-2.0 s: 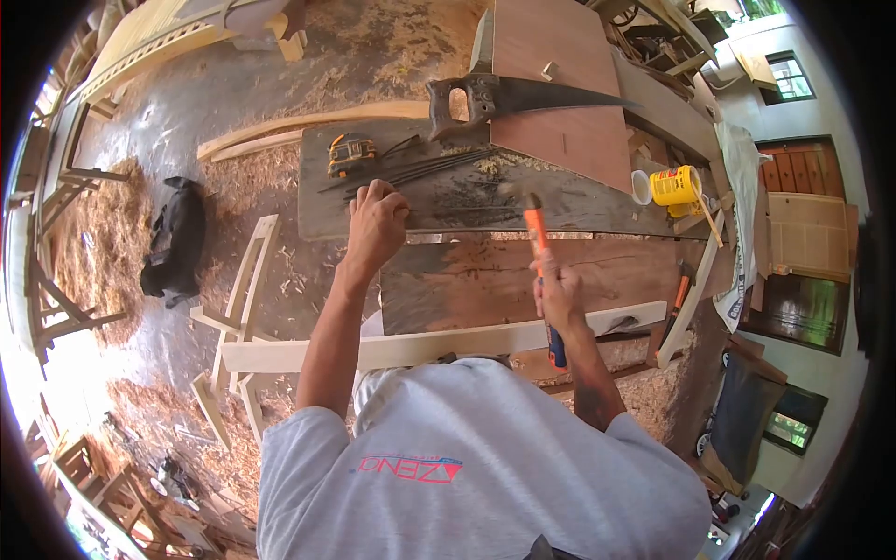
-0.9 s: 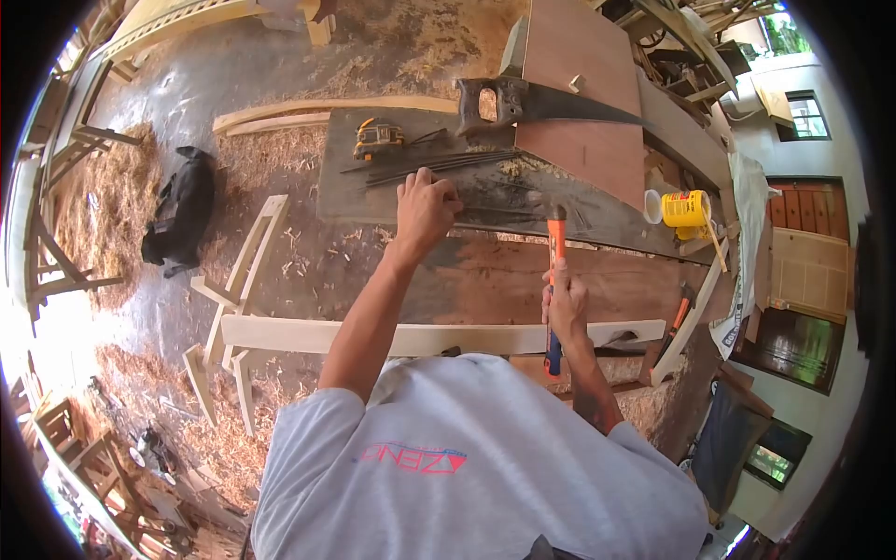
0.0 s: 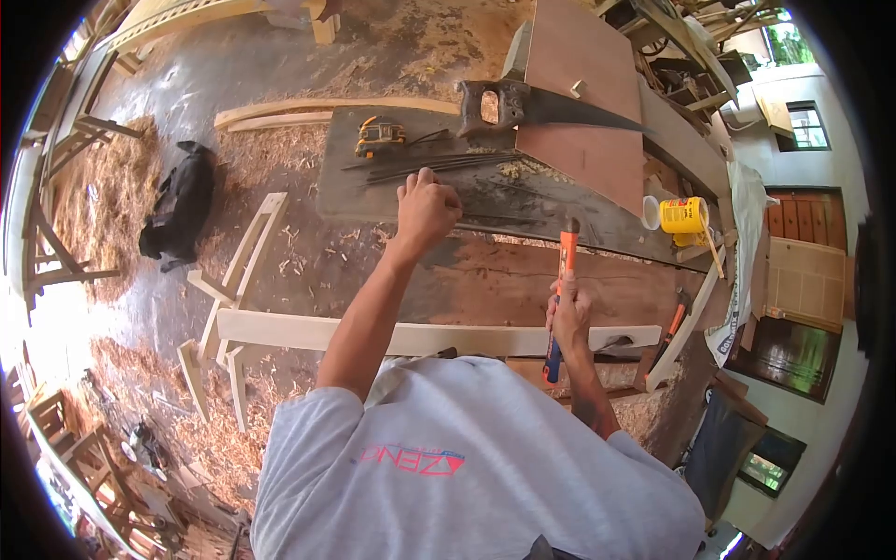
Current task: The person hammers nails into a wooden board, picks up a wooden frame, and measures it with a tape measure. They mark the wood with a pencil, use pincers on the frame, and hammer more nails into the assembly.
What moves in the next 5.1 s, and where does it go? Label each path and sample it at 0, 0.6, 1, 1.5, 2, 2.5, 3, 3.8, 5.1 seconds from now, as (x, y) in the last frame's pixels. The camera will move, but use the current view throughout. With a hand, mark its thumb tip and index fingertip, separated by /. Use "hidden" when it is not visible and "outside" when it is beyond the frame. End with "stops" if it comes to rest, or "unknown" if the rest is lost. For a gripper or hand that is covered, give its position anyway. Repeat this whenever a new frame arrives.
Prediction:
claw hammer with orange and blue handle: (566, 276) (544, 276) (561, 270) (579, 284) (586, 275) (569, 276) (557, 273) (525, 259) (498, 258)
thin dark metal rod: (498, 220) (496, 224) (496, 217) (500, 217) (490, 217) (480, 219) (484, 205) (481, 199) (466, 200)
left hand: (453, 211)/(455, 205) (451, 208)/(450, 204) (453, 205)/(448, 202) (463, 208)/(451, 199) (442, 212)/(444, 203) (428, 209)/(430, 203) (436, 197)/(437, 194) (432, 192)/(434, 188) (420, 188)/(417, 182)
right hand: (571, 268)/(552, 289) (545, 269)/(530, 296) (566, 264)/(547, 284) (585, 273)/(564, 291) (593, 269)/(571, 285) (579, 267)/(557, 287) (566, 264)/(544, 287) (525, 253)/(519, 271) (498, 250)/(495, 273)

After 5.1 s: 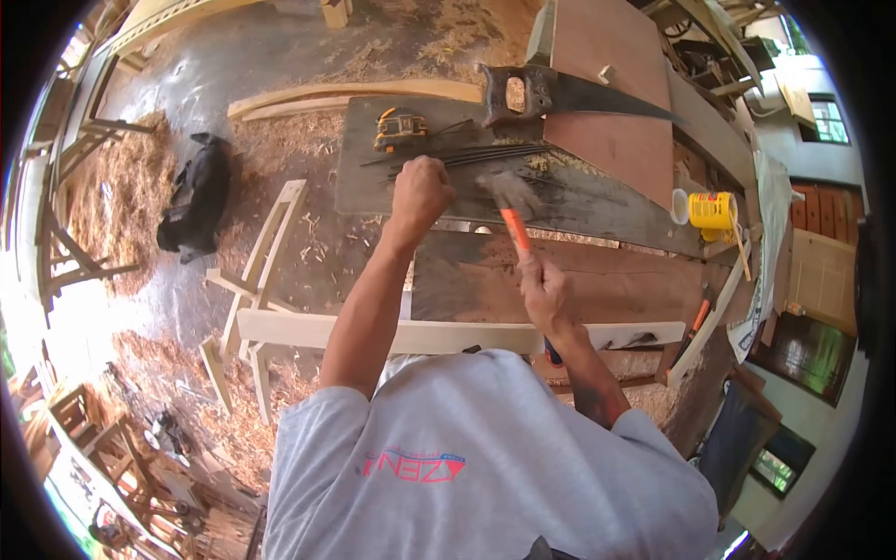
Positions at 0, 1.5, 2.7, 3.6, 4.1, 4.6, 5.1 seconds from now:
claw hammer with orange and blue handle: (526, 258) (549, 259) (606, 269) (590, 264) (564, 266) (544, 270) (544, 272)
thin dark metal rod: (493, 195) (499, 193) (513, 196) (515, 203) (494, 219) (495, 208) (490, 209)
left hand: (444, 181)/(441, 175) (447, 183)/(442, 179) (461, 185)/(454, 180) (464, 190)/(463, 187) (441, 223)/(444, 219) (446, 218)/(448, 215) (444, 225)/(448, 221)
right hand: (526, 250)/(523, 272) (551, 251)/(545, 270) (613, 259)/(592, 278) (598, 256)/(577, 277) (571, 261)/(553, 282) (546, 261)/(541, 280) (548, 267)/(542, 282)

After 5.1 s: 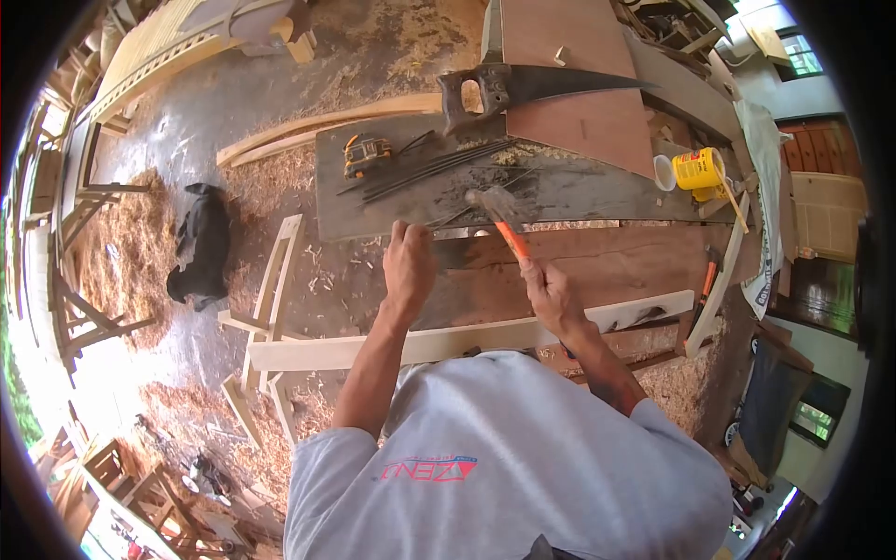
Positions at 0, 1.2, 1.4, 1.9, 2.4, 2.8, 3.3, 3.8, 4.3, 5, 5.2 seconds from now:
claw hammer with orange and blue handle: (526, 265) (523, 261) (525, 264) (527, 263) (543, 257) (534, 255) (563, 241) (544, 245) (521, 255) (596, 263) (588, 259)
thin dark metal rod: (465, 213) (466, 213) (466, 213) (465, 214) (472, 212) (466, 212) (471, 210) (464, 212) (459, 213) (387, 192) (390, 242)
left hand: (424, 237)/(427, 232) (421, 229)/(422, 227) (423, 231)/(424, 229) (419, 225)/(421, 222) (421, 229)/(423, 228) (417, 226)/(418, 225) (413, 233)/(415, 229) (407, 238)/(411, 236) (404, 241)/(408, 238) (388, 298)/(388, 290) (407, 318)/(408, 308)
right hand: (528, 258)/(528, 275) (518, 257)/(523, 278) (523, 260)/(525, 279) (522, 254)/(530, 271) (548, 248)/(547, 273) (531, 248)/(535, 267) (566, 233)/(560, 261) (546, 237)/(549, 262) (518, 251)/(524, 269) (589, 274)/(601, 266) (563, 256)/(577, 228)

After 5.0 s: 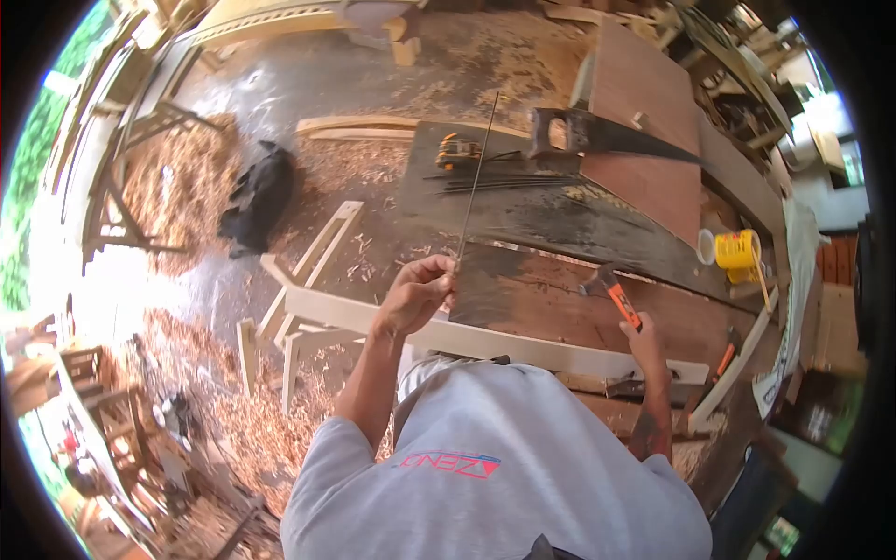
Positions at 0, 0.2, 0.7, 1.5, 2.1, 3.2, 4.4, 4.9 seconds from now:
thin dark metal rod: (476, 182) (468, 224) (439, 358) hidden hidden hidden hidden hidden
pale wooden folding frame: (301, 291) (301, 291) (301, 291) (301, 291) (301, 291) (320, 306) (320, 305) (332, 296)
left hand: (448, 274)/(450, 268) (461, 296)/(464, 288) (467, 378)/(471, 365) (273, 430)/(264, 422) (260, 366)/(235, 357) (220, 304)/(246, 315) (279, 355)/(282, 340) (289, 323)/(298, 323)
right hand: (621, 318)/(634, 315) (606, 289)/(622, 269) (446, 367)/(437, 363) (346, 432)/(358, 430) (291, 351)/(306, 326) (307, 362)/(314, 373) (319, 325)/(318, 341) (276, 311)/(288, 314)

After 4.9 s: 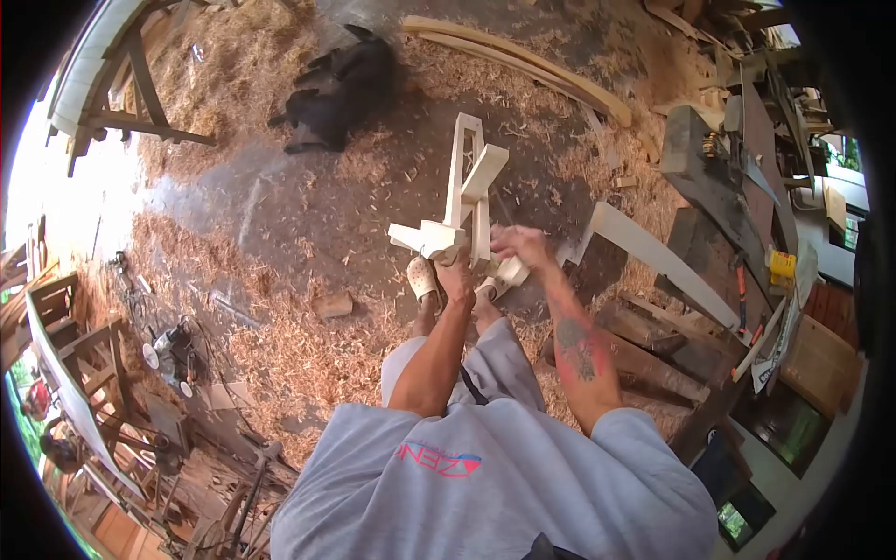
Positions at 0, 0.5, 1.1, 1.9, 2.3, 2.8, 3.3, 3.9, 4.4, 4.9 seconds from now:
pale wooden folding frame: (469, 213) (460, 223) (441, 276) (445, 302) (470, 275) (487, 264) (493, 268) (502, 291) (508, 287) (517, 291)
left hand: (461, 237)/(458, 239) (448, 228)/(446, 242) (434, 295)/(439, 294) (453, 320)/(451, 315) (503, 291)/(488, 284) (520, 292)/(514, 283) (530, 305)/(531, 294) (493, 309)/(481, 316) (499, 309)/(493, 313) (505, 316)/(499, 319)
right hand: (500, 220)/(496, 226) (512, 167)/(512, 171) (455, 227)/(466, 214) (456, 294)/(466, 286) (502, 249)/(509, 237) (478, 243)/(511, 216) (502, 251)/(523, 234) (521, 282)/(539, 277) (527, 279)/(531, 285) (540, 290)/(543, 287)

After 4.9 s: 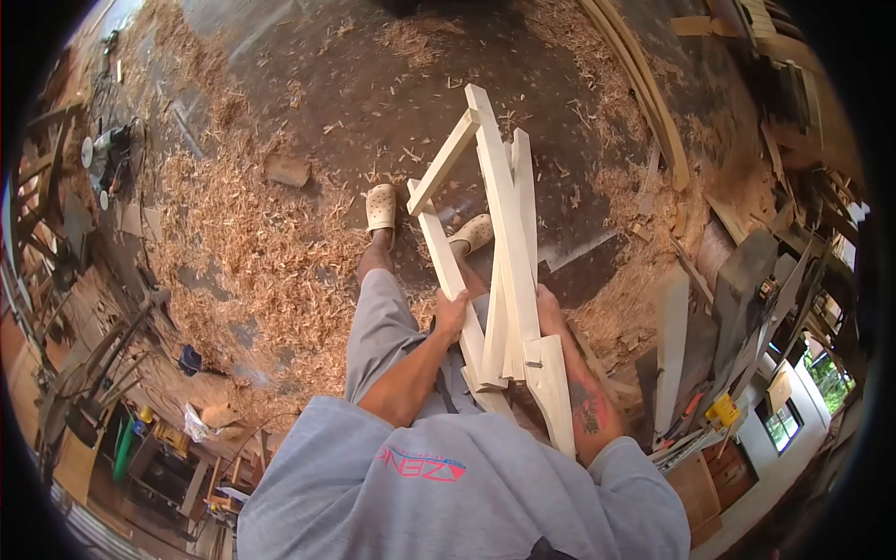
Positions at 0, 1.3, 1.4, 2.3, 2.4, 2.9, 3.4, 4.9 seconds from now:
pale wooden folding frame: (498, 273) (523, 279) (527, 280) (497, 275) (496, 267) (545, 236) hidden (709, 390)
left hand: (467, 289)/(457, 287) (490, 286)/(482, 289) (497, 284)/(495, 294) (494, 237)/(496, 241) (489, 241)/(502, 249) (500, 219)/(508, 175) unknown
right hand: (523, 287)/(525, 285) (562, 259)/(550, 266) (570, 266)/(559, 276) (541, 287)/(530, 283) (538, 291)/(526, 286) (563, 380)/(590, 317) outside/(740, 546) (580, 455)/(592, 445)

